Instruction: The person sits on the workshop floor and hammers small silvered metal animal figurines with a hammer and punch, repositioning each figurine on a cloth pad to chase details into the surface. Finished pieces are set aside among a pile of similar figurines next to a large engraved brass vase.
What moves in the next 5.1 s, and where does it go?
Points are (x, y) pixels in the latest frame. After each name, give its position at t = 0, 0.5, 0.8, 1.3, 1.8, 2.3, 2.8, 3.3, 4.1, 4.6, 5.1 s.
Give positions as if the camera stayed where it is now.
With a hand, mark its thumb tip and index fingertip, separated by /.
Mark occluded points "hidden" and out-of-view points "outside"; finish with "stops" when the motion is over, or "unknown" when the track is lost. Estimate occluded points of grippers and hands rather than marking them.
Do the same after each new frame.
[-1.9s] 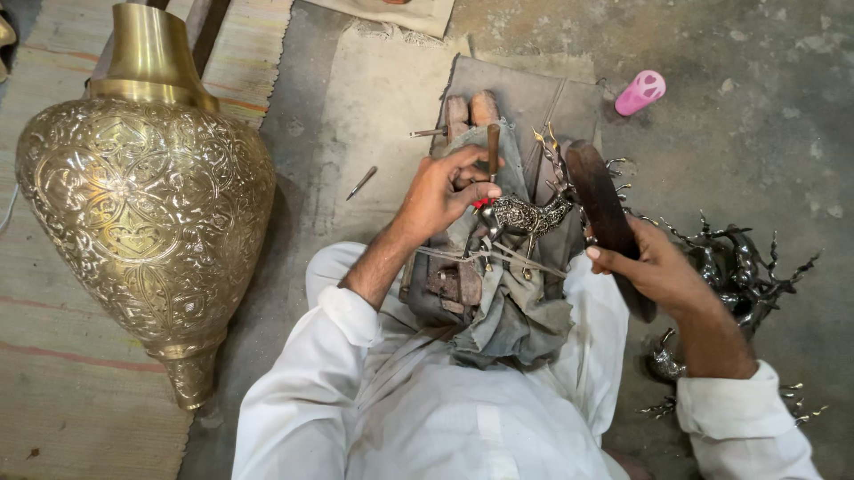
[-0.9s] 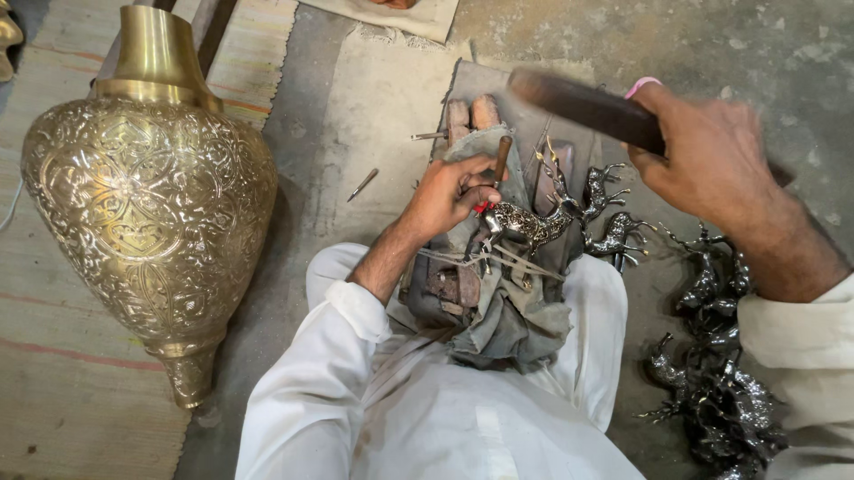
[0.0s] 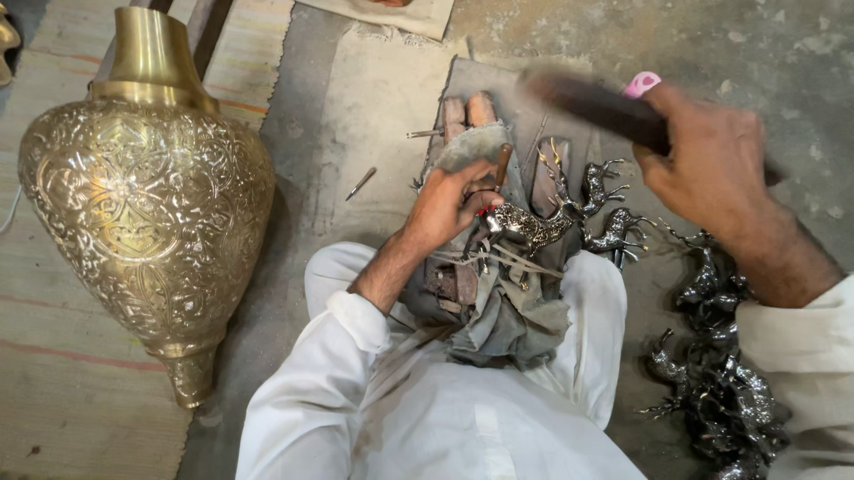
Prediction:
dark wooden mallet stick: (649, 125) (648, 134) (668, 155) (664, 157) (653, 158) (648, 151) (679, 178) (680, 177) (676, 185) (678, 211) (673, 220)
brown-handled chasing punch: (502, 172) (501, 178) (501, 181) (503, 187) (501, 195) (505, 201) (507, 203) (510, 202) (528, 205) stops
left hand: (500, 198)/(497, 170) (499, 202)/(496, 178) (497, 203)/(493, 177) (496, 210)/(497, 187) (494, 214)/(496, 192) (490, 218)/(505, 195) (496, 218)/(505, 199) (505, 220)/(507, 198) (515, 229)/(521, 199) stops
right hand: (640, 150)/(640, 105) (645, 168)/(633, 123) (648, 166)/(642, 122) (645, 172)/(643, 134) (646, 173)/(650, 143) (651, 180)/(649, 149) (664, 189)/(656, 159) (670, 184)/(661, 159) (673, 211)/(670, 178) (660, 215)/(669, 191) (655, 235)/(665, 205)

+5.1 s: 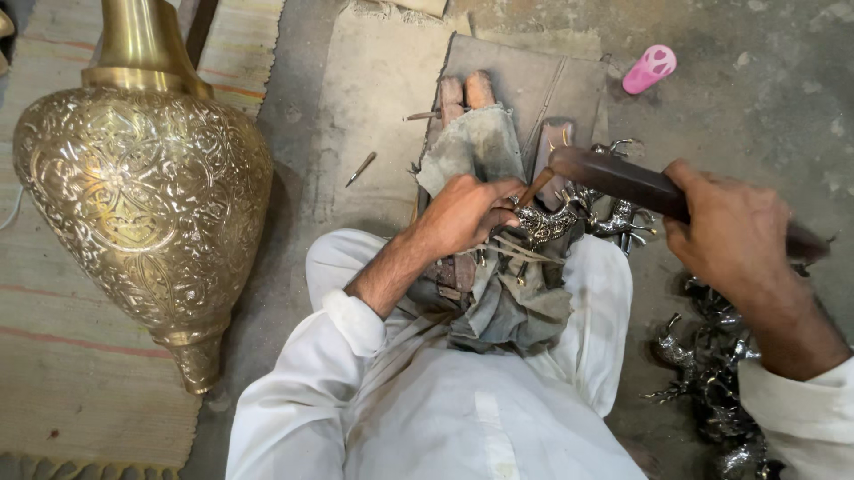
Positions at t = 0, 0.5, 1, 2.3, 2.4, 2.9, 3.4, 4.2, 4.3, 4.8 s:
dark wooden mallet stick: (685, 201) (634, 188) (666, 145) (679, 161) (684, 137) (678, 146) (685, 171) (649, 185) (660, 196) (674, 201)
brown-handled chasing punch: (531, 191) (515, 143) (521, 151) (519, 172) (519, 171) (516, 178) (515, 189) (523, 194) (525, 197) (523, 204)
left hand: (517, 214)/(524, 186) (514, 178)/(514, 146) (513, 184)/(520, 152) (516, 197)/(511, 172) (514, 197)/(508, 173) (508, 201)/(506, 177) (509, 209)/(504, 191) (519, 218)/(515, 189) (518, 221)/(515, 196) (501, 227)/(515, 202)
right hand: (665, 218)/(676, 186) (625, 225)/(637, 207) (651, 159)/(663, 120) (661, 169)/(670, 148) (660, 165)/(674, 145) (658, 171)/(672, 143) (668, 177)/(675, 152) (644, 206)/(653, 181) (645, 206)/(654, 181) (669, 209)/(676, 184)

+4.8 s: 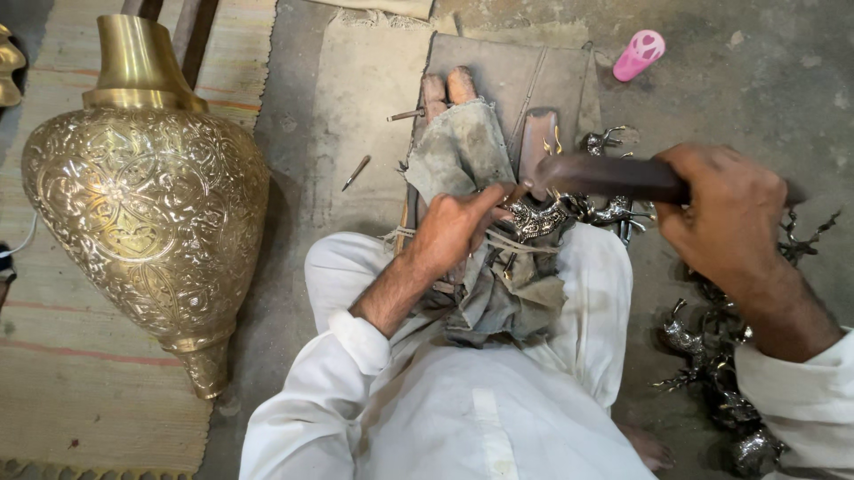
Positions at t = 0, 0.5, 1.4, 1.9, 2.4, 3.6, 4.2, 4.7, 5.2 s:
dark wooden mallet stick: (664, 183) (670, 182) (678, 187) (669, 187) (658, 182) (703, 148) (675, 186) (678, 187) (531, 273)
brown-handled chasing punch: (515, 196) (517, 196) (513, 197) (512, 198) (511, 198) (517, 189) (516, 192) (516, 190) (461, 223)
left hand: (494, 220)/(506, 194) (503, 218)/(505, 196) (500, 216)/(504, 195) (498, 218)/(505, 194) (501, 220)/(501, 196) (511, 212)/(509, 188) (506, 213)/(506, 189) (502, 214)/(505, 187) (461, 246)/(463, 219)
right hand: (660, 190)/(665, 165) (663, 191)/(670, 170) (661, 190)/(665, 170) (658, 199)/(660, 170) (653, 195)/(664, 173) (652, 178)/(677, 168) (659, 196)/(669, 170) (653, 200)/(665, 169) (496, 287)/(537, 247)

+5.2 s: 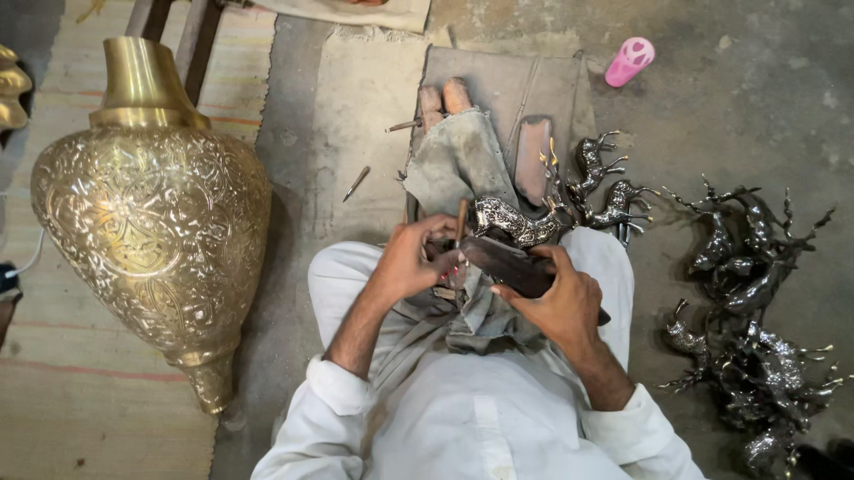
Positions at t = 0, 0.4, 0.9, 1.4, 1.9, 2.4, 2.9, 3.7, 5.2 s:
dark wooden mallet stick: (531, 277) (531, 250) (582, 244) (629, 202) (694, 155) (672, 182) (682, 188) (644, 190) (524, 229)
brown-handled chasing punch: (460, 229) (457, 234) (457, 185) (523, 186) (527, 195) (528, 195) (526, 192) (520, 190) (400, 192)
silvered deer figurine: (518, 224) (495, 206) (527, 182) (527, 182) (527, 182) (527, 182) (527, 182) (527, 182) (494, 193)
left hand: (461, 252)/(462, 225) (461, 263)/(457, 241) (473, 214)/(462, 190) (520, 210)/(509, 189) (510, 212)/(516, 192) (517, 217)/(516, 191) (520, 216)/(514, 191) (517, 211)/(507, 189) (425, 215)/(413, 194)
right hand: (498, 292)/(536, 251) (510, 258)/(533, 230) (556, 266)/(564, 243) (610, 218)/(637, 194) (661, 189)/(684, 169) (660, 196)/(665, 170) (667, 200)/(671, 173) (623, 202)/(649, 175) (507, 244)/(522, 219)

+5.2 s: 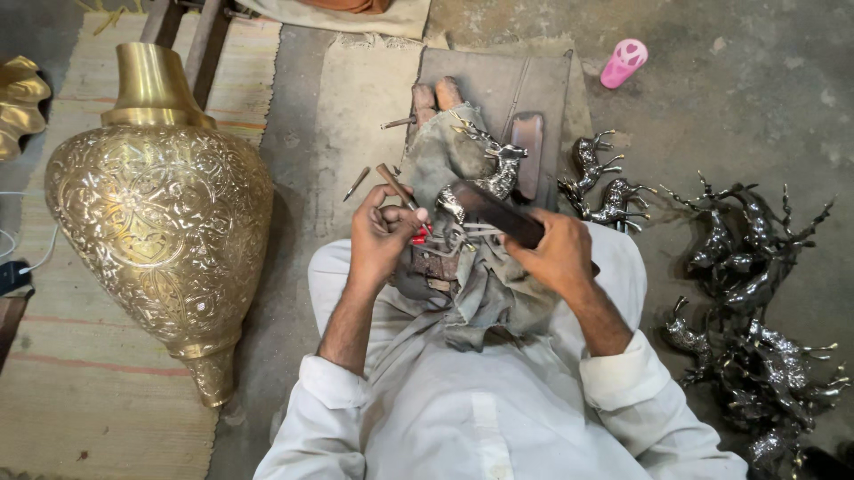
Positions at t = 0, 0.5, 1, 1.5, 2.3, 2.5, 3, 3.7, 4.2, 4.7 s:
dark wooden mallet stick: (520, 227) (572, 219) (623, 182) (678, 178) (680, 184) (678, 185) (671, 186) (666, 188) (663, 175) (669, 181)
brown-handled chasing punch: (398, 189) (468, 184) (509, 180) (515, 177) (517, 183) (518, 186) (519, 189) (516, 194) (509, 192) (507, 193)
left hand: (422, 212)/(411, 191) (486, 192)/(474, 167) (509, 199)/(503, 175) (512, 198)/(504, 173) (490, 207)/(506, 176) (487, 208)/(509, 177) (483, 211)/(506, 184) (478, 212)/(500, 188) stops
right hand: (504, 241)/(519, 217) (548, 244)/(555, 219) (606, 204)/(629, 174) (662, 191)/(661, 164) (659, 188)/(662, 173) (670, 195)/(663, 174) (655, 195)/(653, 169) (656, 194)/(654, 173) (658, 192)/(664, 173) (660, 199)/(651, 172)

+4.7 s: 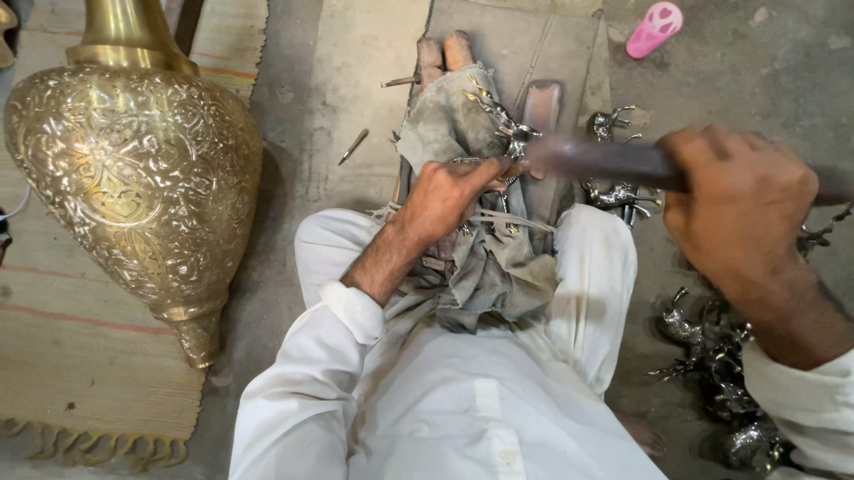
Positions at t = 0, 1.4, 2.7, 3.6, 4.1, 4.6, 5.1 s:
dark wooden mallet stick: (694, 169) (674, 161) (675, 141) (649, 108) (621, 152) (656, 150) (667, 159)
brown-handled chasing punch: (515, 169) (491, 171) (497, 160) (483, 156) (455, 136) (523, 159) (524, 161)
left hand: (475, 184)/(505, 158) (474, 187)/(496, 166) (472, 187)/(484, 159) (477, 182)/(474, 157) (473, 164)/(458, 138) (518, 183)/(508, 157) (508, 182)/(510, 161)
right hand: (681, 188)/(675, 158) (679, 175)/(668, 153) (662, 157)/(655, 127) (637, 124)/(651, 86) (606, 188)/(628, 164) (633, 164)/(669, 135) (664, 178)/(678, 145)

